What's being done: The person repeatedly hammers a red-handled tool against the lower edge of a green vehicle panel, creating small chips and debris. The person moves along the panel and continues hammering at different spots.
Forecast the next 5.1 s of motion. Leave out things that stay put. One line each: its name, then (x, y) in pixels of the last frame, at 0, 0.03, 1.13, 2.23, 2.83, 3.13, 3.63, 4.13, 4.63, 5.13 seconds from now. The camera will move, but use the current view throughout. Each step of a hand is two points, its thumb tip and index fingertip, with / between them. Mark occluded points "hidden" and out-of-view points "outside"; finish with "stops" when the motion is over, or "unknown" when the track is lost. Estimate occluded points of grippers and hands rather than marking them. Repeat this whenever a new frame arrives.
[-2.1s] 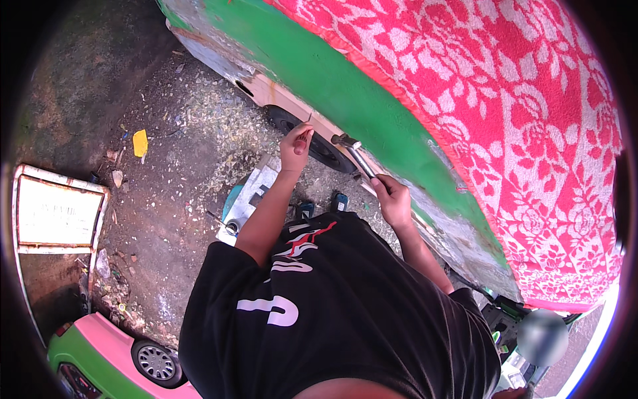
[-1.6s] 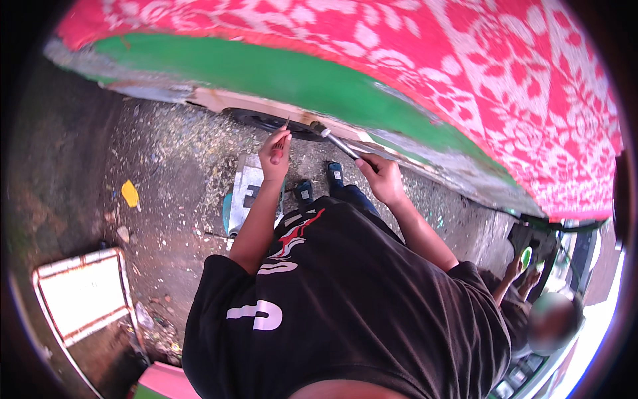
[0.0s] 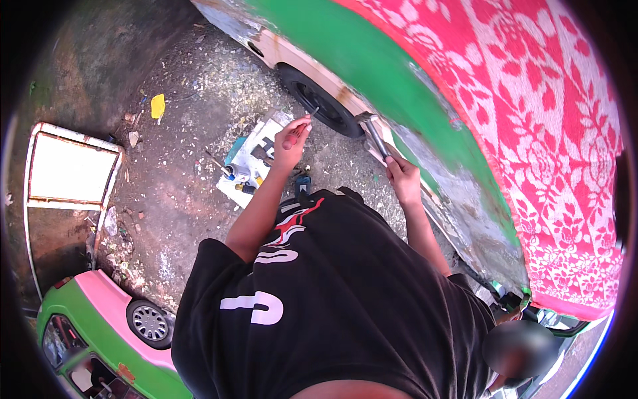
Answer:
metal claw hammer: (380, 145) (379, 141) (357, 137) (198, 156) (171, 153) (172, 131) (183, 83) (195, 62) (219, 65) (237, 77)
red-handled screwdriver: (298, 131) (297, 129) (268, 174) (145, 176) (136, 161) (138, 132) (152, 83) (181, 60) (204, 61) (227, 56)
left hand: (310, 128)/(308, 121) (309, 127)/(308, 120) (277, 169)/(276, 161) (150, 171)/(150, 166) (141, 156)/(142, 151) (146, 126)/(147, 122) (160, 81)/(160, 78) (187, 58)/(189, 56) (212, 62)/(206, 60) (233, 57)/(228, 55)
right hand: (387, 159)/(384, 164) (387, 157)/(383, 163) (362, 162)/(360, 156) (195, 170)/(196, 165) (169, 167)/(171, 165) (170, 144)/(171, 142) (180, 90)/(180, 93) (191, 63)/(192, 69) (213, 70)/(210, 77) (229, 83)/(228, 87)

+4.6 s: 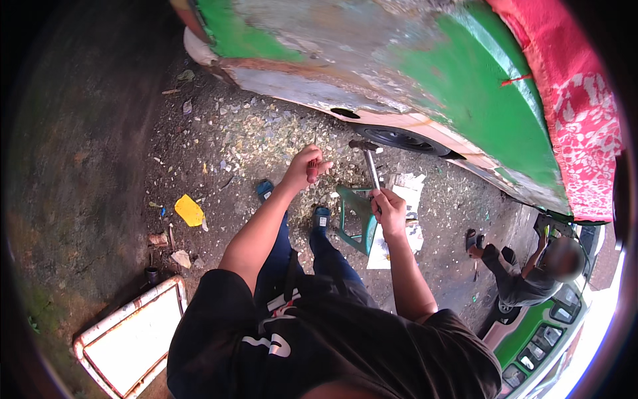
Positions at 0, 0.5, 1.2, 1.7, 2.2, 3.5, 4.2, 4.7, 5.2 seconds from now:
metal claw hammer: (375, 180) (382, 177) (363, 188) (379, 192) (386, 195) (398, 180) (380, 178) (363, 170) (374, 182)
red-handled screwdriver: (313, 167) (335, 145) (343, 136) (346, 134) (358, 145) (357, 126) (334, 135) stops
left hand: (330, 166)/(316, 165) (344, 145)/(336, 145) (355, 134)/(346, 135) (356, 132)/(346, 132) (368, 141)/(360, 139) (363, 129)/(358, 128) (344, 131)/(336, 133) (337, 129)/(329, 131) (341, 126)/(333, 129)
right hand: (376, 190)/(370, 197) (381, 189)/(375, 191) (370, 201)/(371, 185) (376, 205)/(380, 191) (385, 209)/(388, 195) (393, 197)/(398, 183) (380, 196)/(382, 182) (365, 188)/(367, 173) (374, 199)/(377, 186)

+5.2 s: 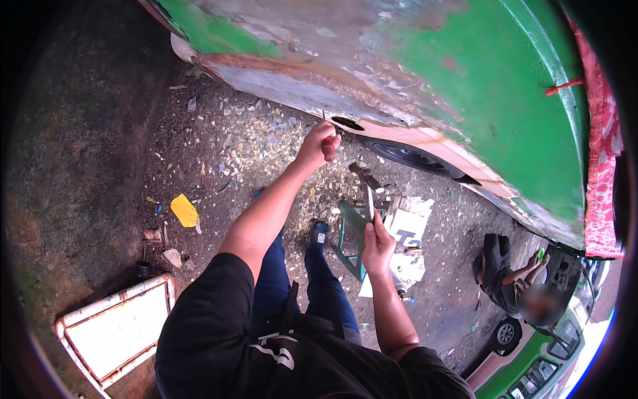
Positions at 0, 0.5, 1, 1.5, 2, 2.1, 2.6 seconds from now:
metal claw hammer: (370, 204) (361, 202) (372, 195) (368, 200) (336, 204) (339, 217) (351, 208)
left hand: (339, 137)/(329, 139) (337, 129)/(328, 133) (340, 142)/(326, 142) (337, 150)/(324, 147) (338, 144)/(326, 144) stops
right hand: (368, 225)/(373, 210) (360, 210)/(364, 190) (375, 214)/(378, 197) (370, 217)/(374, 201) (344, 223)/(346, 208) (345, 225)/(347, 210) (348, 222)/(352, 208)

